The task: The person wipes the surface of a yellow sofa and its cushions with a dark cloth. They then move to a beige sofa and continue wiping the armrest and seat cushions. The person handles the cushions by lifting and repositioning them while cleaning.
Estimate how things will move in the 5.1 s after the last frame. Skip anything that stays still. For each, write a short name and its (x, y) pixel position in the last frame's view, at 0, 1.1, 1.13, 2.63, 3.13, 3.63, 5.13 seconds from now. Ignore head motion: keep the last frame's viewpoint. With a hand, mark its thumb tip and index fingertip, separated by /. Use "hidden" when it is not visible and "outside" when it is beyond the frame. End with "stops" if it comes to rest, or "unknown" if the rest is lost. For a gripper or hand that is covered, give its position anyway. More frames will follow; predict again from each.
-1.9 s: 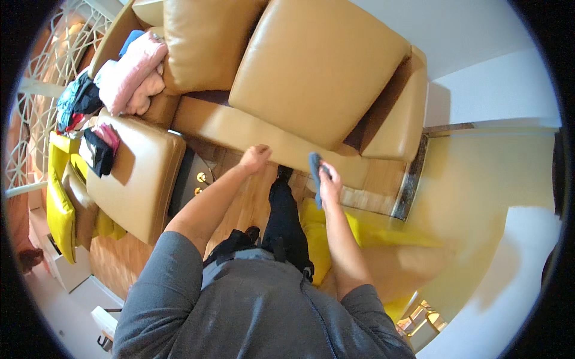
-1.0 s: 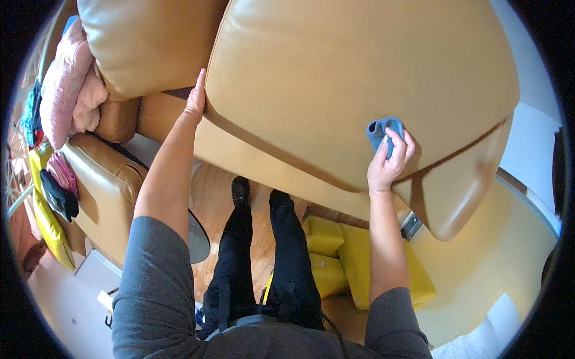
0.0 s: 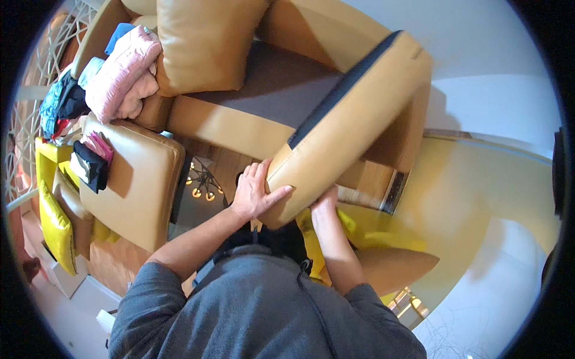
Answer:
dark blue-gray cloth: hidden (320, 174) (314, 179) (312, 139) (332, 176) (343, 152) (342, 104)
tan leather seat cushion: (346, 126) (342, 135) (341, 134) (347, 119) (352, 128) (350, 128) (363, 111)
left hand: (289, 189)/(271, 159) (320, 154)/(303, 131) (320, 153)/(303, 131) (287, 135)/(297, 143) (329, 149)/(330, 124) (330, 149)/(330, 124) (343, 151)/(340, 121)
right hand: (334, 174)/(324, 166) (318, 190)/(321, 182) (315, 190)/(317, 181) (318, 147)/(318, 141) (330, 183)/(336, 178) (340, 159)/(346, 155) (347, 109)/(349, 105)

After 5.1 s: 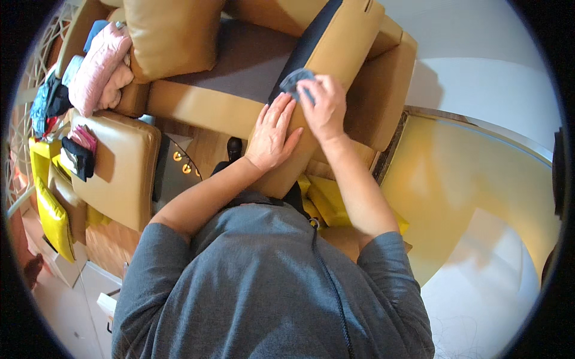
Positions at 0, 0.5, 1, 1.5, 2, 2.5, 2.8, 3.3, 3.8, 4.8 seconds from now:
dark blue-gray cloth: (296, 83) (306, 76) (307, 59) (329, 90) (314, 120) (315, 78) (305, 46) (323, 40) (315, 23) (323, 50)
tan leather seat cushion: (319, 90) (318, 84) (315, 80) (319, 77) (320, 85) (323, 77) (320, 77) (319, 72) (319, 64) (309, 67)
left hand: (298, 131)/(293, 100) (294, 130)/(288, 99) (319, 121)/(313, 86) (311, 117)/(310, 84) (310, 115)/(309, 84) (308, 116)/(305, 82) (307, 118)/(310, 88) (318, 112)/(321, 80) (320, 99)/(323, 67) (304, 81)/(309, 59)
right hand: (301, 88)/(303, 84) (308, 85)/(311, 81) (313, 62)/(314, 59) (327, 94)/(332, 94) (308, 126)/(315, 121) (311, 89)/(316, 83) (309, 55)/(312, 52) (325, 47)/(330, 44) (320, 28)/(322, 26) (323, 54)/(328, 51)

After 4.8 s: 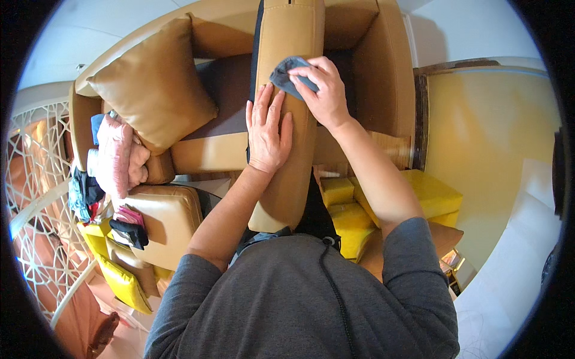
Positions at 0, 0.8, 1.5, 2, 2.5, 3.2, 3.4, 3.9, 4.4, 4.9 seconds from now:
dark blue-gray cloth: (290, 74) (262, 121) (214, 185) (189, 193) (196, 162) (177, 131) (185, 117) (171, 107) (174, 91) (174, 76)
tan leather seat cushion: (286, 99) (262, 110) (237, 140) (228, 141) (229, 128) (228, 115) (232, 110) (221, 112) (218, 106) (221, 101)
left hand: (287, 115)/(281, 91) (246, 129)/(211, 102) (189, 163)/(169, 151) (182, 153)/(170, 144) (182, 153)/(170, 145) (179, 161)/(169, 158) (177, 157)/(169, 154) (174, 123)/(166, 118) stops
right hand: (292, 79)/(295, 73) (260, 127)/(265, 123) (219, 188)/(217, 184) (196, 194)/(195, 193) (201, 165)/(199, 164) (185, 132)/(179, 131) (191, 119)/(187, 118) (177, 109)/(173, 106) (180, 94)/(177, 91) (180, 79)/(175, 76)

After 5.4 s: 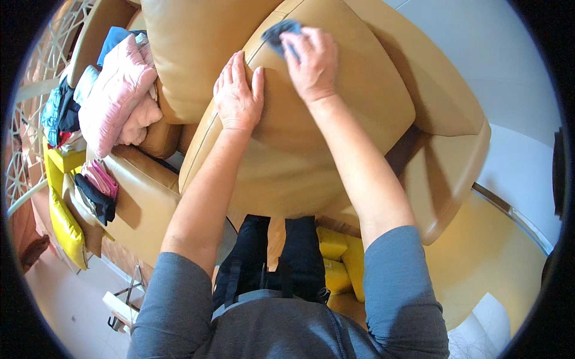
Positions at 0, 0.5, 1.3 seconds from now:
dark blue-gray cloth: (280, 35) (304, 19) (317, 55)
right hand: (284, 43)/(285, 39) (304, 27)/(306, 20) (315, 66)/(317, 57)

